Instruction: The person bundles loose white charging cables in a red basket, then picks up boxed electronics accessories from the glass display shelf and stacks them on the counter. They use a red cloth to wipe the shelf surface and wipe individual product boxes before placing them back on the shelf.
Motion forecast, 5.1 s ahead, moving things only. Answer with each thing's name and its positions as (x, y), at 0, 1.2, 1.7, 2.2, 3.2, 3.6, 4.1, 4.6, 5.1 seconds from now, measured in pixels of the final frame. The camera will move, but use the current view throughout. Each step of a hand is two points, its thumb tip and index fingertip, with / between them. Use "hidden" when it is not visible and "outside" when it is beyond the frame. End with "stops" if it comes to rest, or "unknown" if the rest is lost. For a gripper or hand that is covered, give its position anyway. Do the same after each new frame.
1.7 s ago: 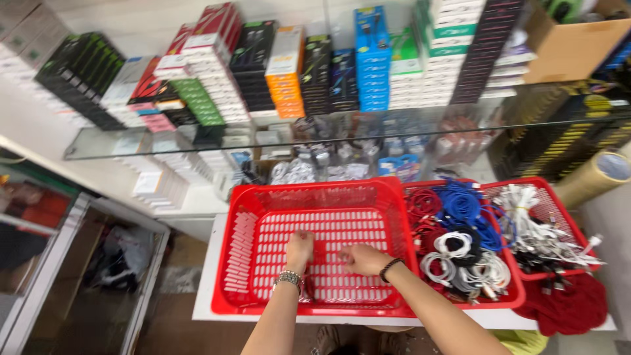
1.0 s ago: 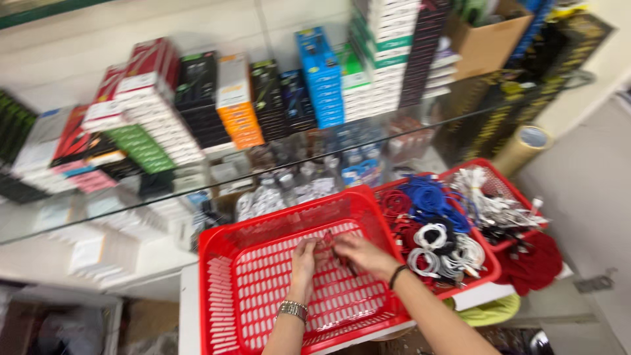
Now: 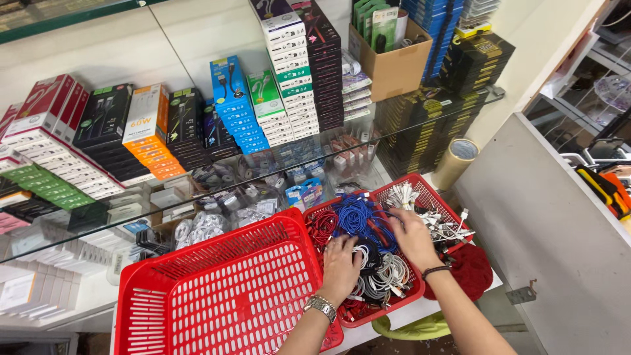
red basket of coiled coloured cables: (365, 256) (395, 260) (390, 264) (386, 223) (318, 192) (355, 185) stops
small red basket of white cables: (426, 212) (426, 212) (426, 212) (426, 212) (426, 212) (460, 246) (446, 248) (399, 178) (386, 182)
bundled red cable: (383, 215) (415, 231) (415, 231) (415, 231) hidden hidden hidden hidden hidden
left hand: (359, 252)/(355, 237) (353, 244)/(331, 241) (351, 245)/(335, 244) (335, 233)/(330, 216) (277, 227)/(267, 219) (416, 277)/(405, 264) (416, 277)/(406, 256) (369, 214)/(351, 196) (375, 247)/(362, 227)
right hand: (394, 221)/(394, 213) (446, 264)/(450, 258) (435, 279)/(436, 267) (434, 235)/(431, 222) (351, 199)/(347, 195) (460, 222)/(462, 215) (486, 265)/(483, 257) (428, 197)/(425, 190) (400, 203)/(399, 195)

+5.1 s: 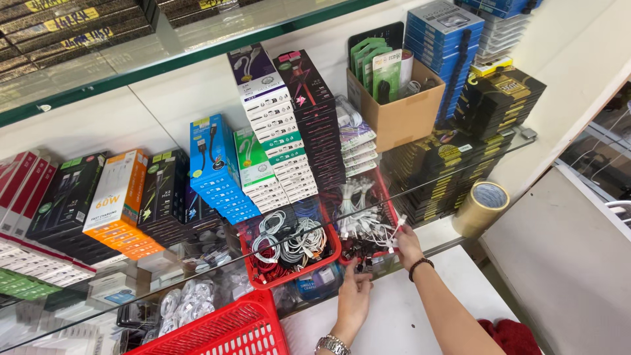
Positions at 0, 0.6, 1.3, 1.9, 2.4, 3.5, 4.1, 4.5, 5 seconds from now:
large red plastic basket: (222, 333) (222, 333) (222, 333) (258, 337) outside (483, 279) (475, 275) (479, 261) (487, 250)
small red basket of white cables: (367, 217) (370, 220) (378, 203) stops
dark red cloth: (508, 338) (508, 338) (508, 338) (508, 338) (508, 338) (486, 314) (341, 315) (338, 317) (351, 346)
left hand: (366, 280)/(353, 258) (369, 290)/(369, 281) (327, 272)/(330, 267) (339, 303)/(347, 302) (393, 309)/(393, 308) (420, 329)/(443, 317) (306, 301)/(303, 296) (299, 295)/(312, 283) (333, 283)/(338, 278)
right hand: (393, 229)/(392, 220) (405, 237)/(403, 218) (359, 264)/(352, 265) (351, 309)/(356, 287) (414, 344)/(411, 321) outside outside (473, 335)/(469, 329) (346, 300)/(350, 278)

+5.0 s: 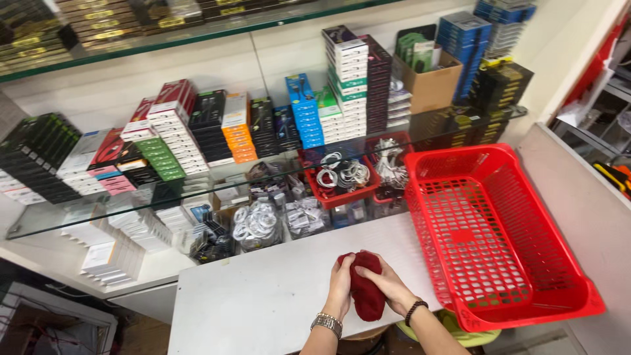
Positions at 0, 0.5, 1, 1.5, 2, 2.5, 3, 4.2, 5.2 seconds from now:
large red plastic basket: (488, 235) (517, 242) (525, 261) (507, 258) stops
dark red cloth: (367, 286) (352, 269) (357, 269) (353, 269) (338, 258) stops
stack of blue cable boxes: (304, 109) (304, 109) (304, 109) (304, 109) (304, 109) (304, 109) (304, 109) (300, 115) (336, 164)
left hand: (350, 254)/(354, 254) (344, 264)/(346, 265) (366, 274)/(369, 278) (337, 248)/(341, 249) (299, 206)/(298, 196) (308, 175)/(313, 175) (299, 173)/(311, 177) (303, 174)/(316, 168) (318, 183)/(344, 196)
right hand: (361, 266)/(365, 253) (462, 262)/(476, 238) (481, 285)/(483, 264) (346, 241)/(351, 219) (329, 183)/(327, 181) (353, 164)/(342, 168) (330, 172)/(323, 176) (311, 157)/(312, 131) (351, 173)/(345, 175)

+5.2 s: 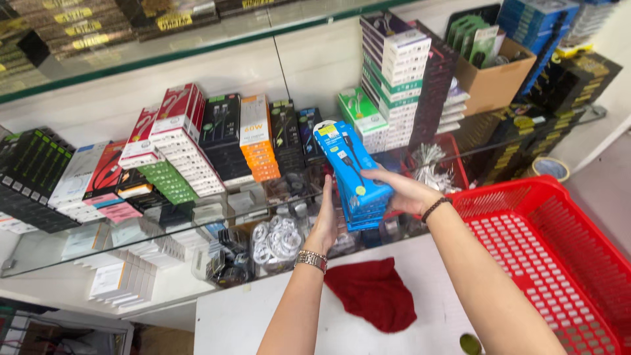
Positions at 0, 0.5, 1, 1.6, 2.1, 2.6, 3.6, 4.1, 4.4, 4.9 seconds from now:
dark red cloth: (373, 292) (373, 292) (386, 284) (426, 285) stops
stack of blue cable boxes: (353, 176) (312, 276) (320, 292) (292, 275) (292, 275) (292, 275) (320, 291) (310, 278) stops
stack of green and white cable boxes: (363, 118) (363, 118) (363, 118) (363, 118) (358, 122) (358, 146) (347, 286) (341, 289) stops
stack of purple, white and teal cable boxes: (396, 64) (396, 64) (396, 64) (396, 64) (396, 64) (396, 64) (396, 64) (396, 64) (396, 64) (383, 74)
left hand: (324, 181)/(351, 192) (297, 260)/(326, 265) (318, 269)/(309, 262) (346, 166)/(339, 166) (343, 141)/(335, 147) (337, 188)/(333, 177) (302, 262)/(316, 267) (340, 172)/(338, 167) (348, 124)/(354, 127) (348, 99)/(361, 107)
right hand: (363, 173)/(354, 173) (325, 284)/(334, 254) (380, 306)/(370, 284) (406, 166)/(392, 168) (405, 174)/(389, 176) (379, 173)/(378, 166) (359, 269)/(360, 267) (419, 155)/(408, 153) (408, 136)/(401, 127) (391, 144)/(387, 133)

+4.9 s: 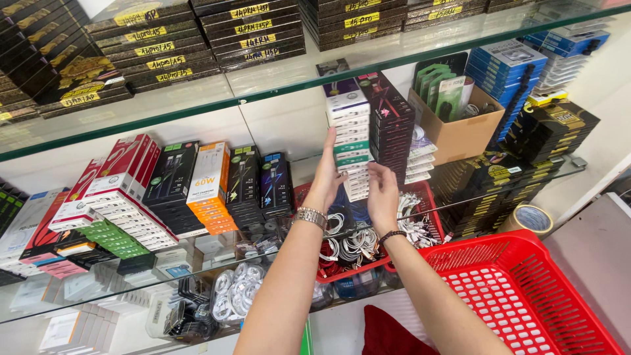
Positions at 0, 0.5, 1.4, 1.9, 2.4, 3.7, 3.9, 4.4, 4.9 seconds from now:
stack of purple, white and teal cable boxes: (347, 123) (337, 126) (321, 226) (358, 319) (356, 311) (281, 317) stops
stack of purple and white cable boxes: (356, 183) (356, 183) (356, 183) (356, 183) (356, 183) (356, 183) (354, 155) (344, 180) (349, 295)
left hand: (329, 134)/(344, 139) (331, 154)/(327, 149) (316, 239)/(333, 223) (347, 316)/(370, 312) (305, 299)/(276, 280) (353, 176)/(355, 182) (355, 164)/(359, 177) (340, 208)/(330, 193) (316, 278)/(308, 256)
right hand: (374, 177)/(371, 166) (367, 170)/(361, 163) (368, 223)/(345, 216) (390, 314)/(371, 316) (375, 294)/(364, 299) (395, 190)/(383, 190) (395, 191)/(380, 191) (384, 190)/(378, 187) (375, 287)/(365, 274)

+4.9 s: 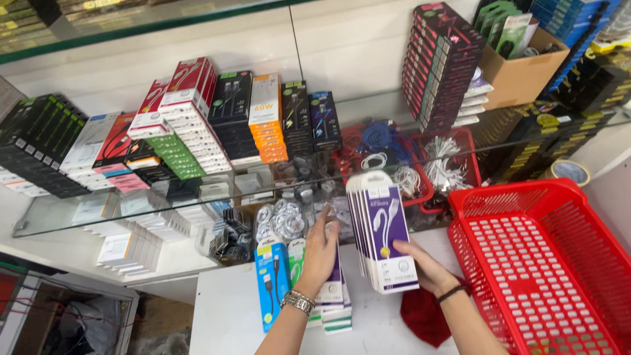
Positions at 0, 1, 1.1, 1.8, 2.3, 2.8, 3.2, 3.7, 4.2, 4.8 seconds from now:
dark red cloth: (429, 314) (429, 314) (429, 314) (429, 314) (429, 314) (429, 314) (429, 314) (429, 314) (421, 286) (308, 255)
stack of blue cable boxes: (273, 284) (271, 280) (270, 279) (249, 283) stops
stack of green and white cable boxes: (298, 268) (296, 276) (295, 275) (275, 279) stops
stack of purple, white and teal cable boxes: (333, 281) (322, 265) (322, 264) (302, 267) stops
stack of purple and white cable boxes: (383, 235) (352, 268) (352, 268) hidden hidden hidden (339, 294) stops
stack of black and pink cable boxes: (444, 47) (444, 47) (444, 47) (444, 47) (424, 57) (418, 96) (407, 201) (371, 269) (358, 282) (358, 282)
left hand: (338, 229)/(330, 209) (281, 262)/(263, 248) (279, 260)/(256, 246) (384, 136)/(372, 134) (392, 69)/(400, 87) (380, 156)/(366, 138) (392, 251)/(363, 213) (338, 261)/(330, 241) (338, 251)/(316, 226) (287, 213)/(282, 209)
right hand: (394, 242)/(384, 231) (358, 265)/(363, 263) (358, 260)/(367, 257) (452, 122)/(442, 122) (435, 114)/(429, 106) (415, 131)/(417, 115) (405, 220)/(391, 218) (374, 262)/(374, 256) (394, 282)/(403, 255) (310, 242)/(315, 219)

